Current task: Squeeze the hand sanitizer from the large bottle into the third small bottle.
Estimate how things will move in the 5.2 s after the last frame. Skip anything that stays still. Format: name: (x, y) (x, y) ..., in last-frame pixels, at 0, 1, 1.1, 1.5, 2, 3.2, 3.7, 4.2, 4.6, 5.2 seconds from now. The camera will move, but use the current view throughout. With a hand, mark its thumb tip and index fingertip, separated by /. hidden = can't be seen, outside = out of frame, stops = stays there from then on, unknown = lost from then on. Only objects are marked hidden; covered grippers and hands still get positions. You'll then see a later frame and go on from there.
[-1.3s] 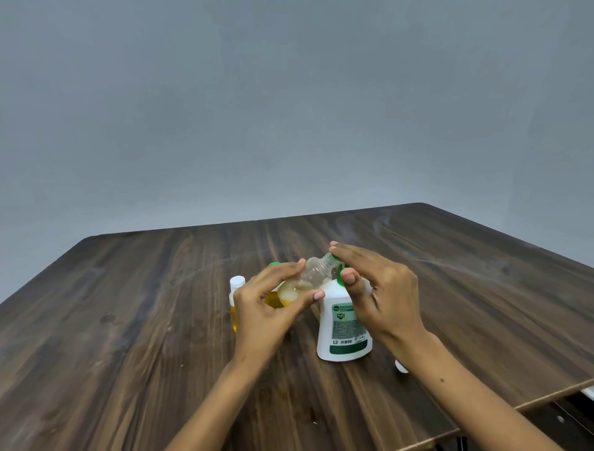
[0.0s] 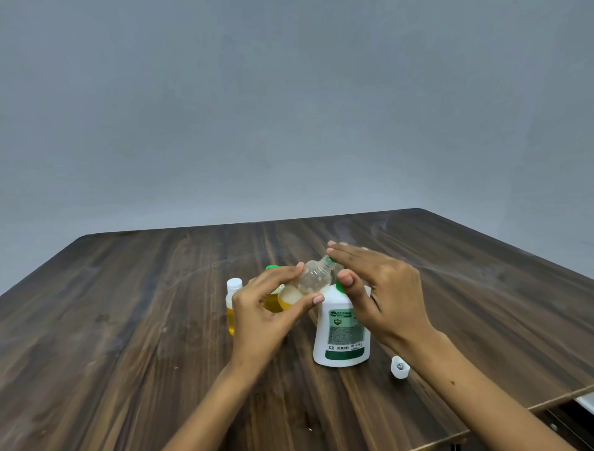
right hand: (343, 261)/(328, 249) (349, 257)/(327, 249) (351, 260)/(328, 251) (345, 262)/(327, 250) (348, 254)/(328, 239) (351, 262)/(327, 248) (352, 263)/(327, 251) (354, 258)/(328, 248) (355, 257)/(329, 246) (350, 263)/(326, 250)

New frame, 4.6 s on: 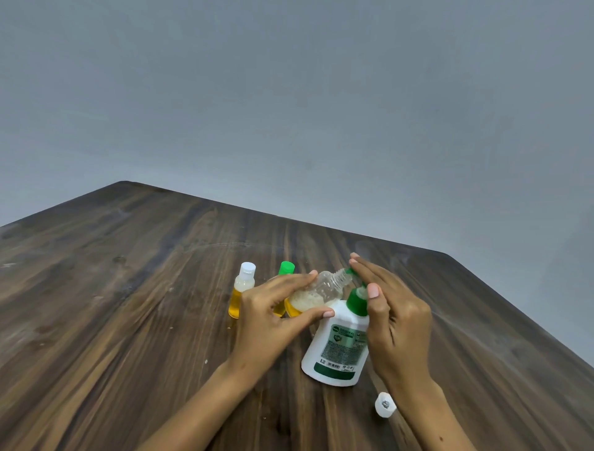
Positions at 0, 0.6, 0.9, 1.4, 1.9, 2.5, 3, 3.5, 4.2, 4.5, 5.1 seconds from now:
right hand: (377, 280)/(353, 262) (369, 285)/(347, 264) (368, 286)/(347, 266) (373, 279)/(353, 258) (375, 287)/(349, 267) (375, 285)/(349, 263) (369, 290)/(349, 267) (373, 281)/(351, 260) (370, 283)/(350, 262) (365, 283)/(352, 264) (357, 285)/(350, 267)

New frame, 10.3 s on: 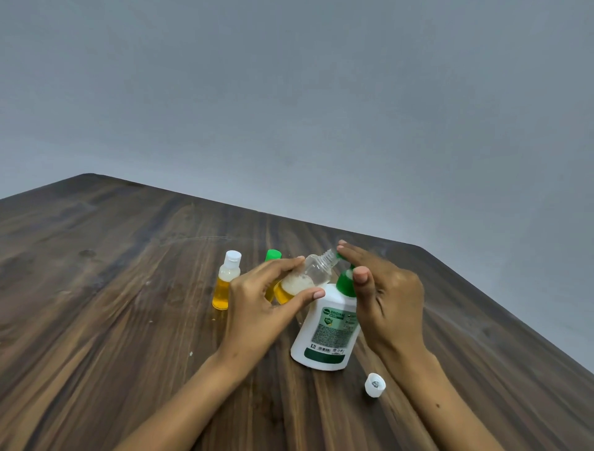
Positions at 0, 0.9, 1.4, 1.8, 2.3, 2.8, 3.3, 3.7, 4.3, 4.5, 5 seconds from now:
right hand: (365, 258)/(339, 245) (358, 260)/(337, 245) (368, 255)/(339, 243) (362, 258)/(338, 245) (355, 265)/(338, 250) (358, 258)/(338, 243) (359, 261)/(338, 246) (353, 264)/(338, 248) (360, 254)/(340, 241) (350, 264)/(338, 249) (357, 259)/(342, 241)

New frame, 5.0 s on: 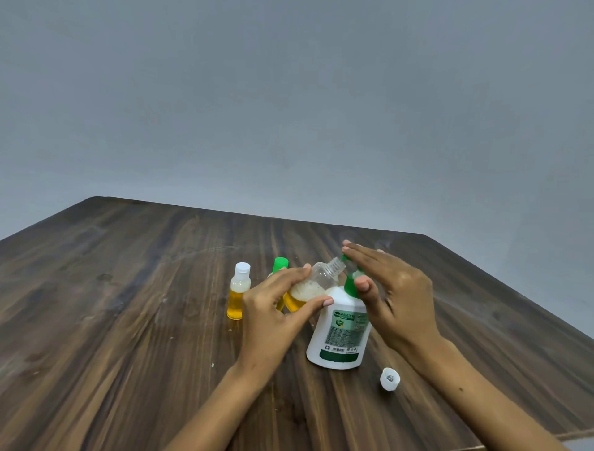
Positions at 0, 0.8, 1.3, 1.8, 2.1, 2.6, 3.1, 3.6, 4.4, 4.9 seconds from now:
right hand: (360, 266)/(345, 246) (362, 265)/(344, 247) (348, 283)/(342, 257) (364, 268)/(347, 247) (354, 274)/(345, 253) (359, 268)/(346, 249) (352, 276)/(342, 255) (366, 271)/(349, 249) (371, 266)/(347, 254) (375, 266)/(349, 253)

